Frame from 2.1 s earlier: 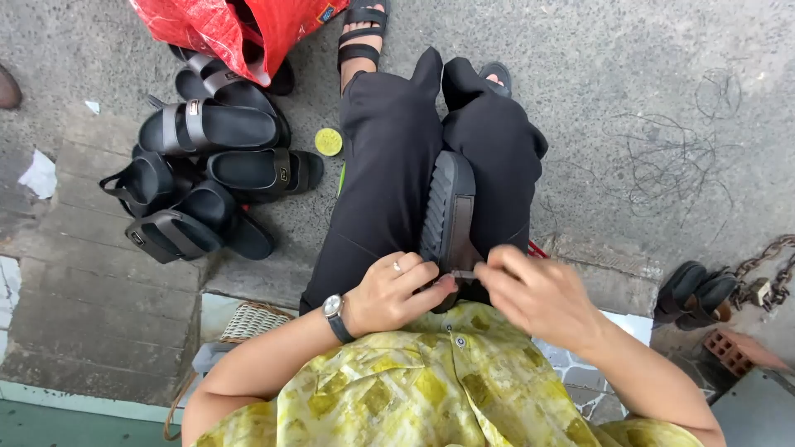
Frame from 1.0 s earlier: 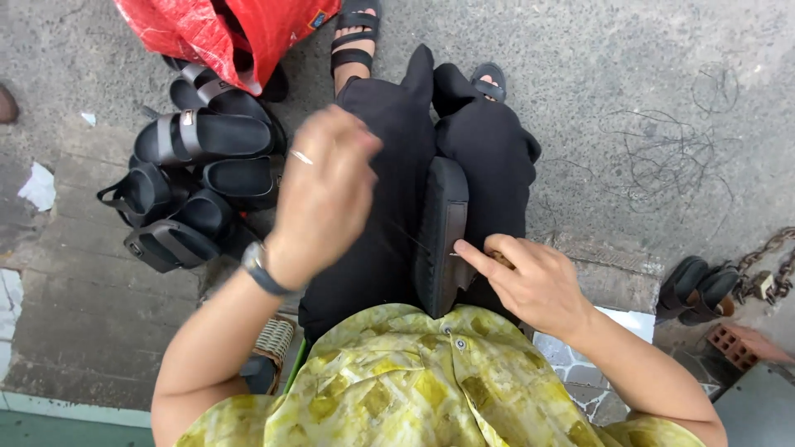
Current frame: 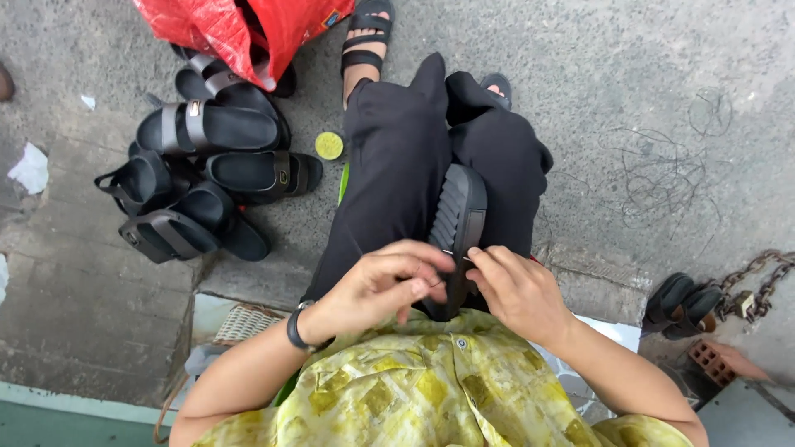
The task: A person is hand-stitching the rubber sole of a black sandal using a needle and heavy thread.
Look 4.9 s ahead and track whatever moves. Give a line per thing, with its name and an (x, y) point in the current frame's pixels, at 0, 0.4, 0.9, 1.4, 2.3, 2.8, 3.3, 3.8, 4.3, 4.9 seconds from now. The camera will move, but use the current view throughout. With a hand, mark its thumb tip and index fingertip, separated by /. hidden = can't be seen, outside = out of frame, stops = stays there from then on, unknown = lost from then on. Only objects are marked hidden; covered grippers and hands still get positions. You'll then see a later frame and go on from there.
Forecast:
wooden-handled stitching awl: (484, 262) (553, 267) hidden hidden (488, 261) (508, 258) (485, 255) (559, 266) (637, 274) (503, 264)
black heavy thread: (355, 242) (363, 245) (364, 244) (364, 245) (371, 215) (376, 197) (355, 228) (367, 231) (509, 262) (373, 244)
left hand: (429, 288)/(439, 292) (467, 281)/(459, 237) (460, 283)/(449, 295) (457, 283)/(448, 292) (414, 124)/(404, 156) (452, 268)/(455, 202) (436, 287)/(441, 282) (461, 261)/(487, 238) (466, 278)/(455, 284) (468, 280)/(457, 283)
right hand: (474, 270)/(471, 248) (548, 278)/(514, 252) (646, 268)/(606, 288) (570, 251)/(564, 251) (492, 273)/(477, 246) (504, 265)/(474, 241) (477, 264)/(471, 241) (552, 266)/(514, 250) (603, 247)/(612, 238) (513, 274)/(502, 261)

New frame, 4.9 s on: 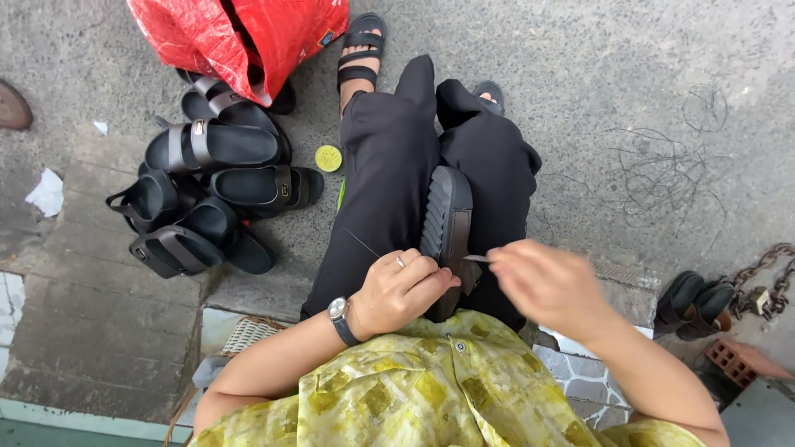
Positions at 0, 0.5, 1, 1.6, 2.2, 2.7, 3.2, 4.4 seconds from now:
wooden-handled stitching awl: (491, 260) (492, 263) (493, 266) (498, 248) (473, 244) (557, 249) (484, 252) (489, 259)
black heavy thread: (363, 243) (497, 239) (425, 208) (370, 190) (333, 223) (359, 233) (356, 229) (426, 193)
left hand: (455, 275)/(445, 279) (449, 289)/(430, 245) (398, 124)/(430, 177) (447, 262)/(448, 186) (410, 263)/(426, 268) (455, 256)/(466, 226) (462, 267)/(446, 269) (407, 100)/(418, 163)
right hand: (501, 268)/(489, 256) (634, 225)/(633, 215) (472, 264)/(461, 258) (493, 255)/(462, 231) (466, 253)/(464, 232) (553, 255)/(510, 236) (496, 260)/(477, 247) (474, 246)/(462, 242)

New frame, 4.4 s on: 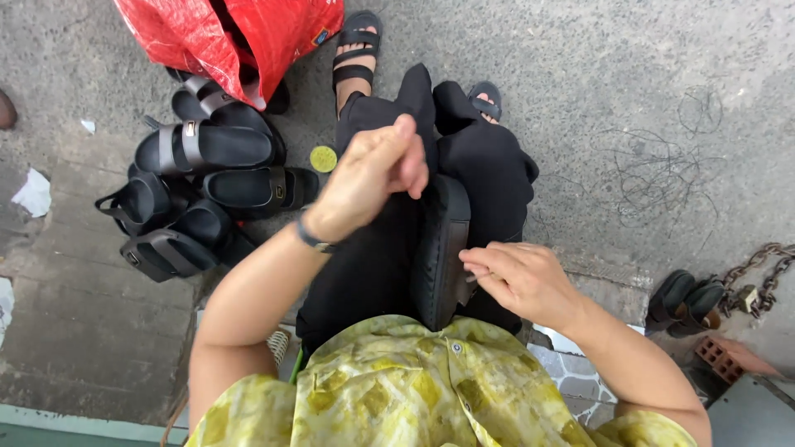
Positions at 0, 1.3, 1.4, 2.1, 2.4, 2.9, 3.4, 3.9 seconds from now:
wooden-handled stitching awl: (487, 273) (470, 253) (488, 255) hidden hidden hidden (504, 244) (477, 242)
black heavy thread: (425, 209) (338, 234) (343, 239) (358, 240) (489, 251) (426, 201) (361, 198) hidden
left hand: (406, 115)/(416, 178) (424, 254)/(431, 240) (435, 261)/(429, 231) (454, 277)/(446, 282) (451, 275)/(420, 240) (402, 102)/(412, 163) (445, 260)/(442, 215) (431, 258)/(397, 262)
right hand: (472, 260)/(461, 256) (463, 262)/(463, 240) (469, 258)/(459, 239) (574, 286)/(560, 263) (480, 290)/(487, 229) (480, 250)/(465, 245) (500, 249)/(467, 233) (464, 253)/(461, 235)

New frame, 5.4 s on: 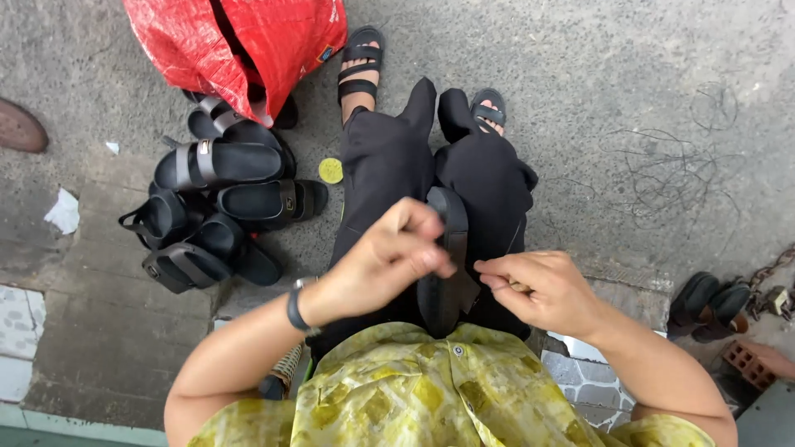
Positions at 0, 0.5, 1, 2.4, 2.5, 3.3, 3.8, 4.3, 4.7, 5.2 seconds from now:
black sandal with brown strap: (445, 263) (441, 260) (436, 261) (424, 269) (429, 267) (440, 265) (435, 259) (430, 260) stops
wooden-handled stitching awl: (513, 284) (503, 244) (497, 244) (504, 249) (567, 243) (558, 267) (496, 252) (503, 230) (472, 230) (475, 229)
black heavy thread: hidden (410, 213) (362, 202) (473, 236) (481, 239) (482, 237) (417, 189) (363, 173) (361, 188) (359, 207)
left hand: (438, 258)/(452, 268) (349, 132)/(362, 107) (442, 254)/(437, 222) (441, 249)/(433, 242) (454, 257)/(451, 227) (448, 271)/(418, 227) (385, 87)/(399, 150) (440, 250)/(435, 211) (443, 248)/(432, 209) (431, 262)/(426, 234)
right hand: (486, 274)/(476, 269) (498, 250)/(464, 233) (497, 250)/(461, 233) (501, 259)/(465, 237) (560, 243)/(513, 227) (520, 260)/(541, 276) (471, 249)/(459, 246) (496, 237)/(463, 223) (479, 234)/(461, 227) (474, 244)/(453, 225)

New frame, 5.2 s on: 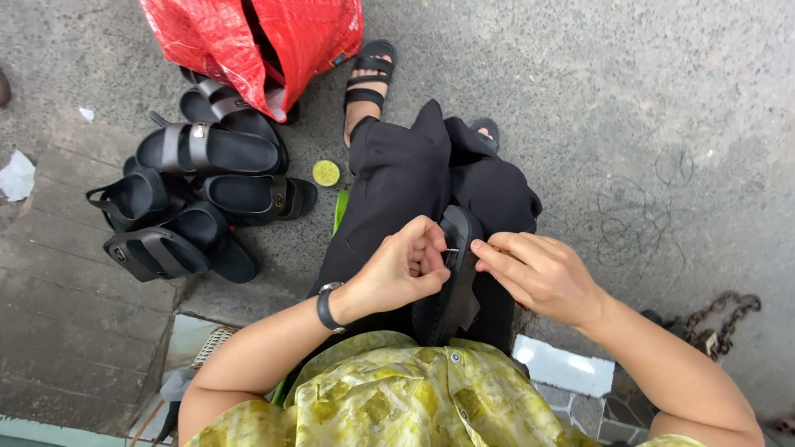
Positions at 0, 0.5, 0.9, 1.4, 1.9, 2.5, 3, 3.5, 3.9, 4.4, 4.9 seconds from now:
wooden-handled stitching awl: (493, 250) (506, 269) (564, 279) (668, 296) (506, 277) (514, 262) (519, 269) (496, 266) (490, 259) (497, 264) (485, 265)
black heavy thread: (386, 214) (383, 234) (520, 277) (525, 266) (478, 246) (435, 229) (385, 219) (383, 221) (372, 225) (360, 230) (431, 247)
left hand: (443, 276)/(442, 249) (478, 267)/(471, 279) (473, 277)/(461, 285) (473, 279)/(464, 279) (455, 240)/(468, 259) (367, 133)/(367, 111) (458, 279)/(463, 231) (459, 280)/(460, 237) (442, 274)/(419, 257) (449, 283)/(452, 235) (428, 276)/(443, 275)
right hand: (489, 263)/(473, 243) (521, 278)/(500, 264) (593, 276)/(589, 251) (701, 284)/(692, 259) (506, 254)/(484, 231) (502, 264)/(492, 234) (508, 275)/(482, 254) (506, 274)/(475, 253) (486, 272)/(474, 251) (491, 273)/(467, 255) (480, 274)/(477, 255)

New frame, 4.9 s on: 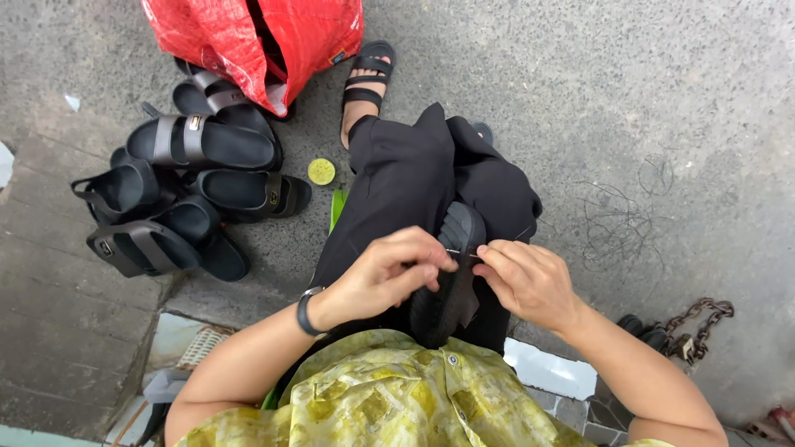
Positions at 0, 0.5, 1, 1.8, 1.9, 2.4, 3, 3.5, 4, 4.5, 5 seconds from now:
wooden-handled stitching awl: (486, 258) (492, 260) (498, 261) (510, 355) (515, 351) (550, 281) (505, 288) hidden hidden hidden (509, 274)
red thread snips: (518, 297) (518, 297) (518, 297) (518, 297) (518, 297) (518, 297) (502, 290) (539, 288) (488, 261) (512, 265) hidden
black heavy thread: (435, 239) (505, 258) (378, 245) (449, 234) (434, 247) (416, 233) hidden hidden (484, 255) (440, 234) (396, 214)
left hand: (432, 267)/(448, 266) (462, 274)/(472, 244) (455, 283)/(459, 252) (452, 273)/(445, 247) (448, 271)/(416, 247) (374, 190)/(379, 156) (498, 258)/(495, 249) (499, 259)/(495, 254) (490, 262)/(483, 261) (444, 226)/(463, 200) (439, 282)/(439, 277)
right hand: (479, 268)/(478, 248) (582, 279)/(532, 264) (494, 256)/(492, 246) (499, 355)/(487, 347) (502, 341)/(490, 332) (546, 284)/(546, 278) (503, 300)/(508, 286) (547, 297)/(554, 275) (491, 268)/(499, 243) (513, 275)/(523, 246) (490, 249)/(490, 250)

